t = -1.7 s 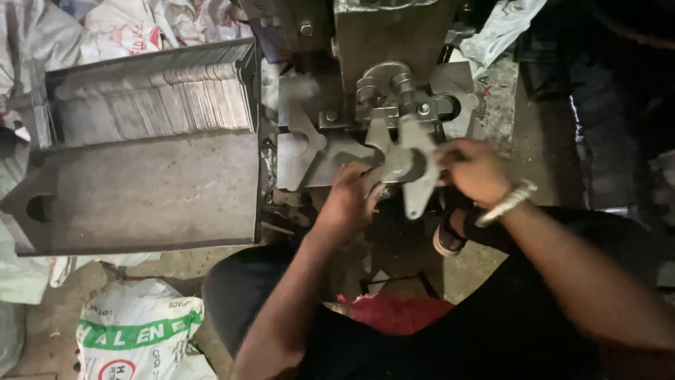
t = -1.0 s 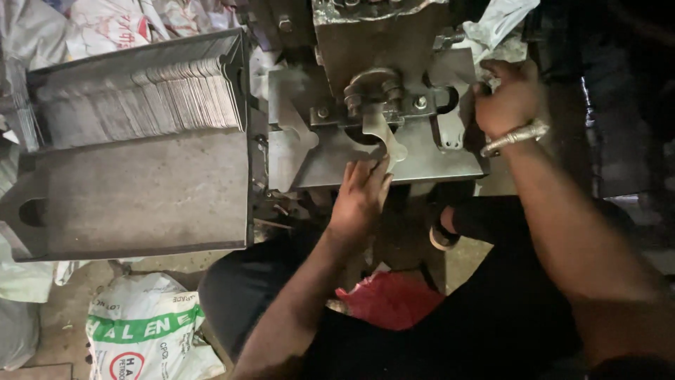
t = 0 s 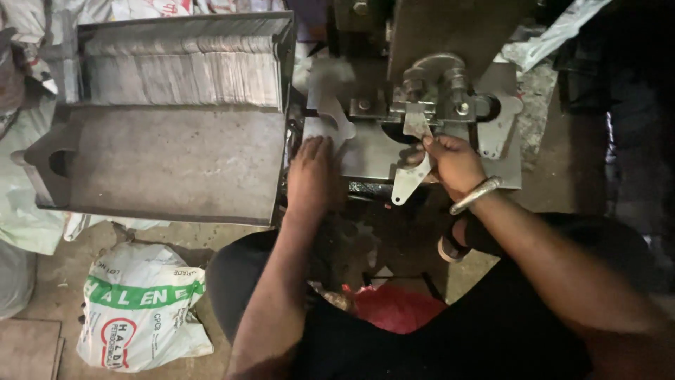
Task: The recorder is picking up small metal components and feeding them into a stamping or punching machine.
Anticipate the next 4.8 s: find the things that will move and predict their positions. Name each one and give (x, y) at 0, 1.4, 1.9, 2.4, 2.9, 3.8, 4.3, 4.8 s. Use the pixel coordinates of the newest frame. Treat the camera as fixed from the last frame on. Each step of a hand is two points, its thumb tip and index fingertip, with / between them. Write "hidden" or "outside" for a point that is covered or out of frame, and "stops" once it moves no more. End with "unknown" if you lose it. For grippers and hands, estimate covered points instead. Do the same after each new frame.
flat notched metal plate: (424, 156) (505, 115) (510, 117) (510, 117) (510, 117) hidden hidden hidden
flat notched metal plate: (339, 122) (425, 143) (429, 146) (427, 177) (420, 161) (523, 120) (509, 112) (509, 112)
flat notched metal plate: hidden (340, 128) (340, 128) (340, 128) (340, 128) (425, 140) (424, 141) (420, 150)
left hand: (336, 162)/(335, 140) (420, 186)/(421, 163) (425, 186)/(427, 161) (373, 171)/(366, 144) (332, 165)/(333, 142) (426, 180)/(426, 157) (424, 186)/(425, 158) (423, 196)/(423, 160)
right hand: (428, 140)/(419, 150) (514, 95)/(523, 90) (449, 169)/(445, 142) (428, 185)/(422, 184) (426, 141)/(415, 152) (533, 111)/(534, 110) (514, 99)/(521, 95) (432, 189)/(424, 170)

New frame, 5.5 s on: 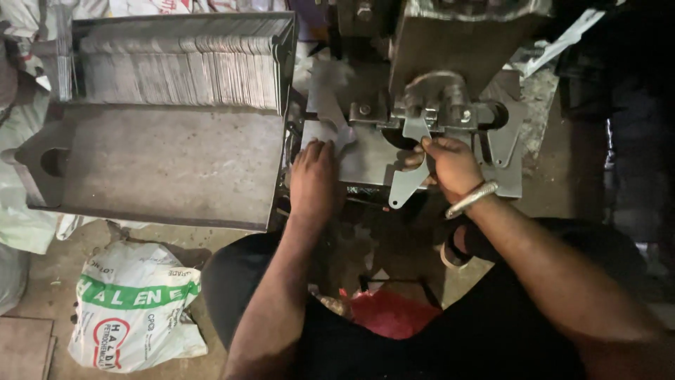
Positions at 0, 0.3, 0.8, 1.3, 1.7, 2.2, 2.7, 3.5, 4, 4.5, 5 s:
flat notched metal plate: (420, 158) (421, 158) (486, 155) (510, 124) (513, 120) (513, 120) (513, 120) hidden hidden hidden hidden
flat notched metal plate: (337, 125) (337, 125) (421, 147) (429, 147) (432, 144) (429, 177) (417, 160) (507, 146) (515, 119) (520, 114) (520, 114)
flat notched metal plate: hidden hidden (340, 130) (340, 130) (340, 130) (340, 130) (340, 130) (427, 144) (430, 144) (423, 142) (422, 157)
left hand: (333, 166)/(331, 141) (333, 159)/(334, 137) (411, 191)/(417, 167) (426, 187)/(428, 164) (431, 190)/(434, 165) (357, 162)/(341, 137) (333, 165)/(330, 141) (425, 187)/(428, 161) (428, 191)/(429, 162) (432, 198)/(434, 162) (339, 163)/(326, 139)
right hand: (426, 140)/(419, 149) (426, 138)/(417, 149) (506, 147)/(501, 146) (523, 104)/(522, 100) (462, 170)/(454, 143) (428, 176)/(428, 184) (423, 138)/(415, 148) (519, 142)/(520, 134) (525, 104)/(531, 98) (437, 193)/(430, 165) (423, 141)/(416, 152)

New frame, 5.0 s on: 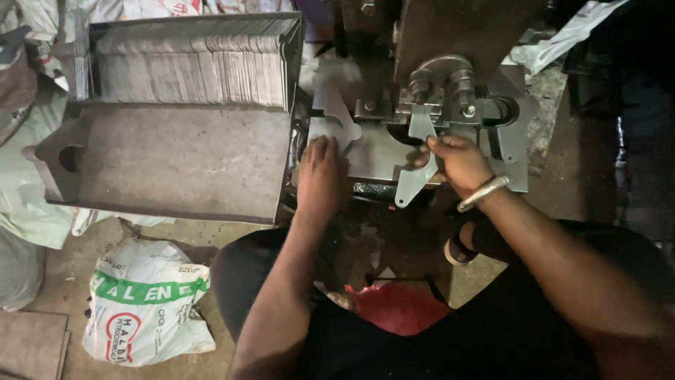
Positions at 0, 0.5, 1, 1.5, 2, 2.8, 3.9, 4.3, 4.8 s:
flat notched metal plate: (426, 155) (425, 152) (496, 152) (521, 114) (520, 116) (520, 116) hidden hidden hidden
flat notched metal plate: (343, 123) (343, 123) (435, 138) (437, 136) (433, 139) (419, 157) (533, 108) (519, 110) (519, 110)
flat notched metal plate: hidden hidden (346, 127) (346, 127) (346, 127) (346, 127) (427, 138) (429, 139) (414, 174)
left hand: (343, 160)/(330, 136) (343, 159)/(346, 136) (425, 179)/(432, 153) (431, 180)/(432, 153) (429, 187)/(429, 157) (338, 162)/(335, 139) (426, 180)/(425, 155) (428, 184)/(428, 163) (413, 193)/(408, 166)
right hand: (428, 138)/(421, 149) (431, 135)/(421, 147) (504, 150)/(506, 150) (526, 95)/(533, 94) (440, 184)/(430, 154) (427, 139)/(419, 147) (544, 96)/(546, 91) (532, 103)/(543, 92) (438, 190)/(428, 171)

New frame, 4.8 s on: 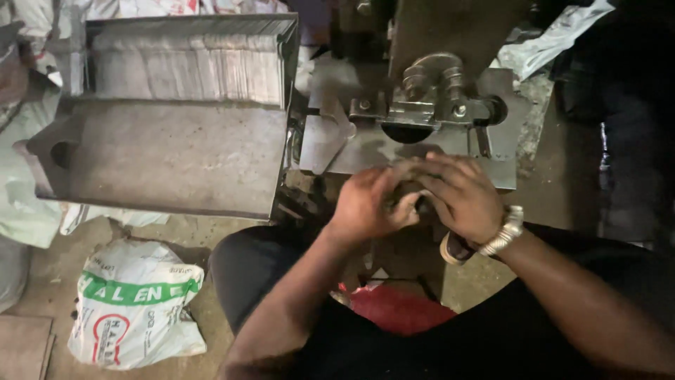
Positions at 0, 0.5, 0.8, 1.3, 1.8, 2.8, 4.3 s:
flat notched metal plate: (409, 174) (422, 154) (421, 157) (448, 166) (513, 114) stops
rust-stained notched metal plate: (339, 127) (339, 127) (345, 119) (418, 140) (427, 137) (416, 152) (439, 167)
flat notched metal plate: hidden hidden hidden (341, 124) (341, 124) (341, 124) (416, 148)
left hand: (408, 194)/(402, 166) (338, 162)/(333, 139) (337, 159)/(338, 134) (404, 183)/(409, 160) (416, 181)/(419, 162) (425, 198)/(423, 169) (404, 187)/(415, 159)
right hand: (433, 191)/(422, 171) (427, 138)/(419, 147) (427, 138)/(418, 150) (458, 157)/(458, 158) (525, 93)/(532, 90) (437, 199)/(429, 164) (453, 158)/(451, 161)

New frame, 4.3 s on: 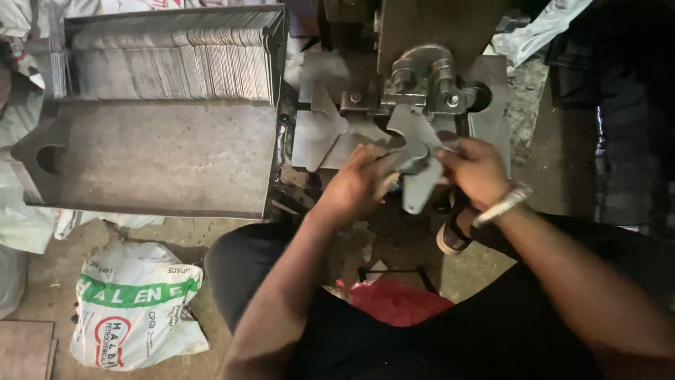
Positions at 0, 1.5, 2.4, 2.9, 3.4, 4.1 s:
rust-stained notched metal plate: (427, 160) (501, 103) (501, 103) hidden hidden hidden
flat notched metal plate: (403, 142) (414, 169) (415, 150) (510, 123) (492, 105) (492, 105)
flat notched metal plate: (331, 123) (331, 123) (344, 124) (425, 129) (420, 130) (398, 183)
left hand: (393, 182)/(403, 153) (366, 159)/(358, 126) (343, 155)/(346, 134) (424, 171)/(428, 144) (420, 175)/(419, 147) (370, 176)/(370, 150)
right hand: (441, 150)/(440, 153) (422, 174)/(419, 173) (426, 134)/(418, 142) (521, 104)/(522, 106) (496, 84)/(513, 81) (423, 193)/(417, 189)

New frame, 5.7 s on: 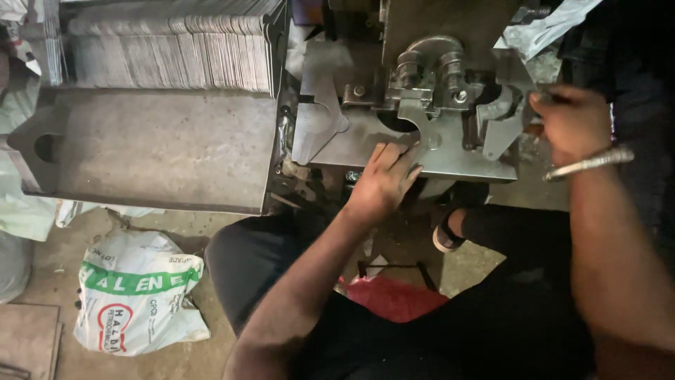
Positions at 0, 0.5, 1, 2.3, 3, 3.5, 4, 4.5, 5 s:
flat notched metal plate: (518, 106) (499, 98) (499, 98) (499, 98) hidden hidden hidden hidden hidden
flat notched metal plate: (423, 129) (423, 131) (402, 172) (453, 156) (502, 106) (506, 106) (506, 106) (506, 106) hidden
flat notched metal plate: (332, 120) (332, 120) (332, 120) (403, 142) (417, 132) (408, 149) (415, 149) (414, 147) (506, 126)
left hand: (419, 170)/(419, 144) (419, 177)/(421, 149) (375, 193)/(367, 151) (389, 178)/(388, 157) (416, 180)/(415, 156) (417, 190)/(413, 163) (317, 146)/(332, 142) (334, 147)/(351, 151) (344, 141)/(354, 147)
right hand: (534, 91)/(535, 87) (494, 110)/(509, 91) (419, 188)/(413, 178) (463, 151)/(465, 152) (507, 88)/(517, 82) (426, 180)/(420, 160) (422, 131)/(413, 142) (422, 130)/(413, 140) (516, 106)/(512, 106)

